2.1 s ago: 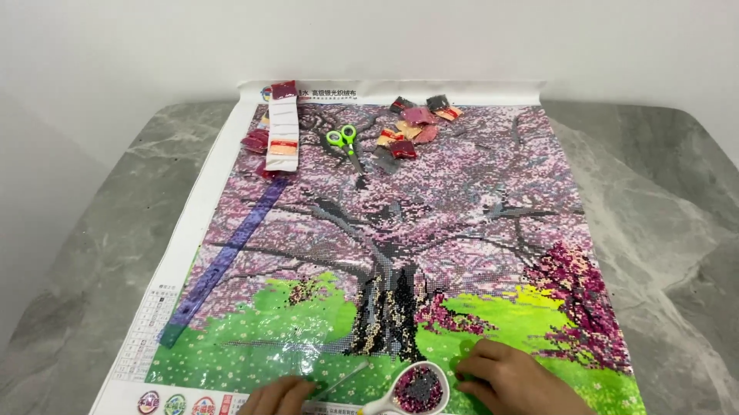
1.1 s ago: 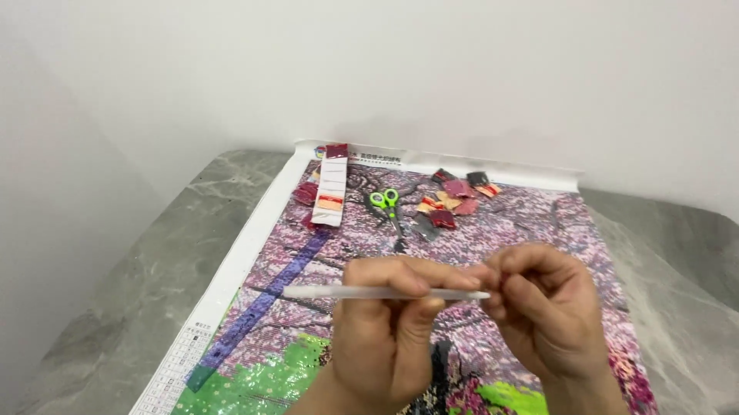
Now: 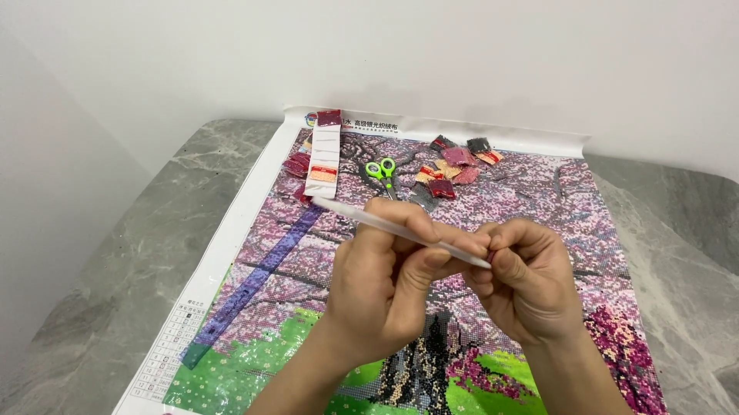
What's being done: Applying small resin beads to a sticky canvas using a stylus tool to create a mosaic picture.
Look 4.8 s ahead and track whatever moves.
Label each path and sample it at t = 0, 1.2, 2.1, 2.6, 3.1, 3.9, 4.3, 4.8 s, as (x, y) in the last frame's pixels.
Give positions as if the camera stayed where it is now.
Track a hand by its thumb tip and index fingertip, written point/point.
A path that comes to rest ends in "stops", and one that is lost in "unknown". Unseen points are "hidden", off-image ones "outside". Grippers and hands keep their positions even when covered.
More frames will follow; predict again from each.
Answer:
translucent white stylus pen: (401, 232) (376, 284) (262, 351) (283, 338) (287, 334) (264, 318) (283, 312) (278, 309)
left hand: (443, 247)/(433, 235) (430, 278)/(433, 276) (284, 361)/(284, 349) (295, 337)/(300, 328) (297, 335)/(300, 325) (285, 324)/(281, 312) (297, 322)/(295, 309) (293, 319)/(290, 307)
right hand: (498, 258)/(491, 251) (506, 267)/(501, 256) (475, 289)/(466, 280) (506, 292)/(499, 286) (516, 296)/(510, 289) (498, 292)/(497, 287) stops

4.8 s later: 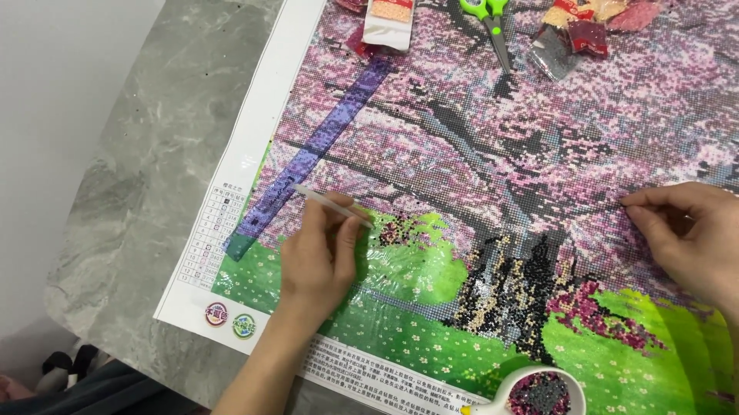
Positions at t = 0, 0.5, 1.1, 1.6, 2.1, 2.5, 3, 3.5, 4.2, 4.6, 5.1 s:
translucent white stylus pen: (334, 206) (345, 199) (352, 202) (336, 199) (428, 274) (640, 206) (626, 262) (636, 275) (639, 295) (644, 283) (632, 269)
left hand: (353, 221)/(349, 205) (363, 212)/(360, 197) (368, 216)/(367, 202) (365, 212)/(359, 198) (487, 297)/(479, 266) (667, 249)/(668, 223) (633, 281)/(641, 267) (640, 283)/(643, 276) (627, 284)/(652, 284) (635, 288)/(645, 276) (629, 284)/(633, 270)
right hand: (633, 210)/(626, 200) (634, 211)/(627, 200) (633, 209)/(625, 201) (633, 210)/(626, 201) (625, 214)/(626, 200) (633, 212)/(629, 206) (642, 208)/(635, 209) (635, 208)/(636, 208) (640, 202)/(641, 204) (689, 326)/(675, 302) (632, 337)/(615, 300)

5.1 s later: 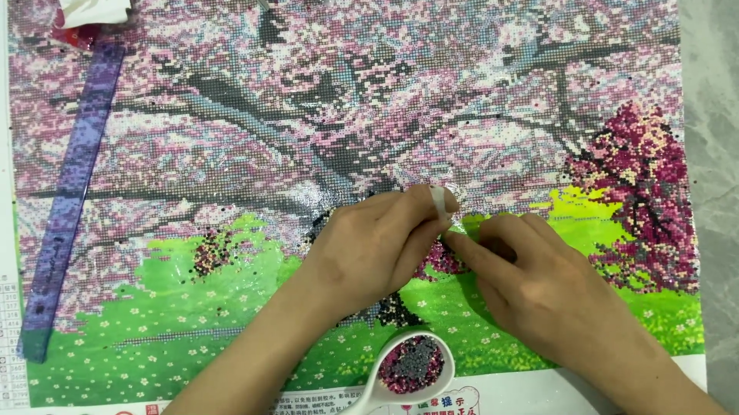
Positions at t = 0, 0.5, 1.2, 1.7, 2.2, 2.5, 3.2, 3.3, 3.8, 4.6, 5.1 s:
translucent white stylus pen: (441, 206) (435, 201) (435, 202) (454, 218) (456, 220) (446, 211) (432, 201) (426, 196) (399, 211) (458, 296) (433, 272)
left hand: (441, 225)/(443, 207) (438, 223)/(442, 203) (438, 223)/(442, 204) (443, 232)/(447, 208) (444, 233)/(447, 209) (441, 229)/(443, 209) (438, 225)/(442, 206) (435, 220)/(439, 201) (451, 246)/(451, 227) (485, 334)/(499, 308) (489, 320)/(490, 293)
right hand: (479, 266)/(450, 237) (479, 263)/(448, 234) (481, 263)/(451, 235) (480, 260)/(451, 236) (480, 260)/(451, 236) (479, 262)/(446, 232) (479, 262)/(446, 231) (477, 263)/(448, 232) (493, 284)/(482, 258) (520, 305)/(554, 290) (527, 306)/(557, 291)

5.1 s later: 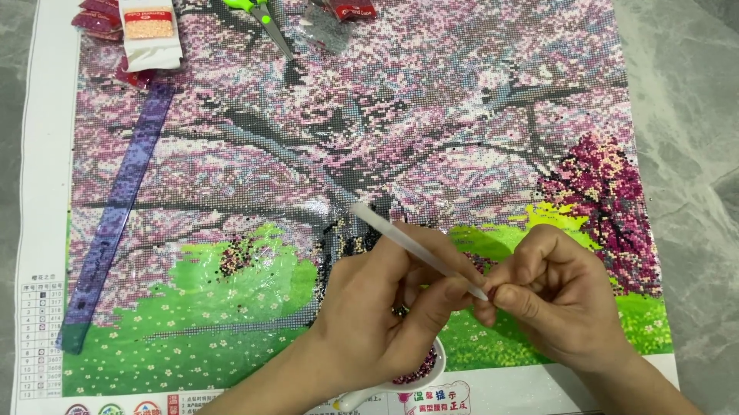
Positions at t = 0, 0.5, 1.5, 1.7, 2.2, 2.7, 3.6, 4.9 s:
translucent white stylus pen: (420, 251) (415, 274) (430, 241) (423, 240) (430, 249) (413, 243) (184, 290) (162, 275)
left hand: (461, 284)/(463, 268) (457, 287)/(464, 269) (451, 262)/(447, 255) (454, 270)/(448, 258) (464, 278)/(456, 269) (423, 257)/(428, 245) (219, 285)/(215, 278) (207, 277)/(197, 269)
right hand: (501, 292)/(526, 280) (501, 288)/(520, 278) (507, 320)/(499, 288) (505, 327)/(501, 291) (505, 323)/(500, 287) (510, 328)/(510, 279) (514, 272)/(508, 273) (490, 288)/(491, 267)

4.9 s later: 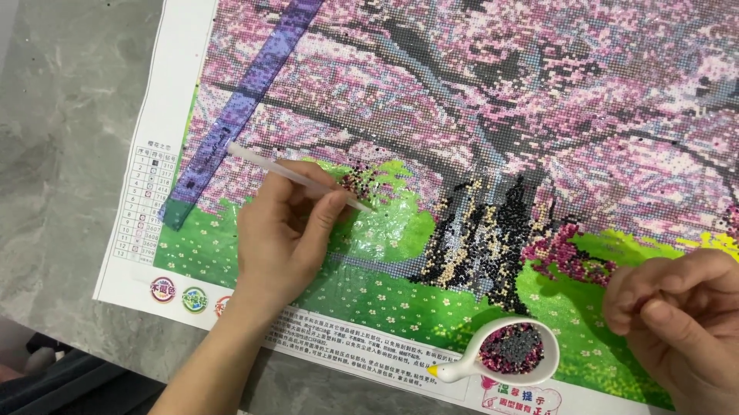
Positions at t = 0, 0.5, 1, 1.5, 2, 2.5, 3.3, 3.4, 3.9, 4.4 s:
translucent white stylus pen: (301, 179) (323, 193) (324, 192) (316, 201) (454, 247) (563, 364) (551, 348) (557, 341) (559, 312) (574, 315)
left hand: (343, 196)/(335, 185) (354, 203)/(347, 198) (355, 202)/(348, 192) (347, 223)/(347, 212) (497, 290)/(482, 265) (645, 371)/(648, 368) (627, 379)/(615, 363) (631, 380)/(615, 357) (607, 361)/(588, 334) (606, 353)/(593, 331)
right hand: (656, 310)/(670, 288) (650, 309)/(662, 288) (644, 305)/(657, 287) (640, 307)/(655, 287) (652, 318)/(662, 302) (599, 376)/(583, 353) (639, 389)/(602, 389) (644, 394)/(605, 391) (636, 408)/(604, 406) outside

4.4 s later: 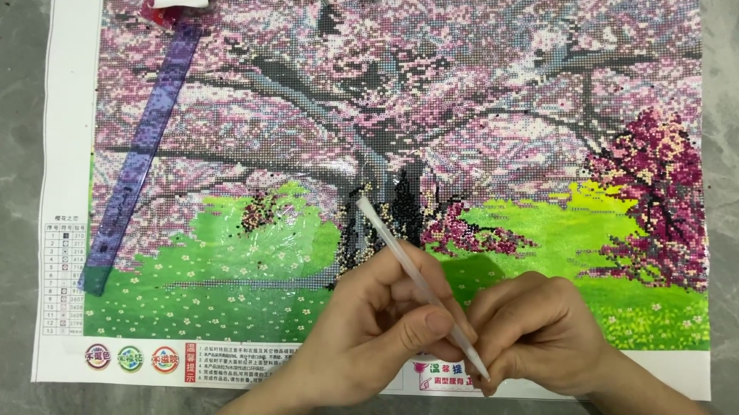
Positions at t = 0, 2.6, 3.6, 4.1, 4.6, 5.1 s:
translucent white stylus pen: (423, 288) (371, 197) (403, 151) (417, 156) (432, 161) (412, 155)
left hand: (446, 316)/(445, 299) (409, 208)/(401, 199) (420, 176)/(420, 161) (431, 178)/(430, 164) (437, 181)/(433, 171) (429, 178)/(429, 164)

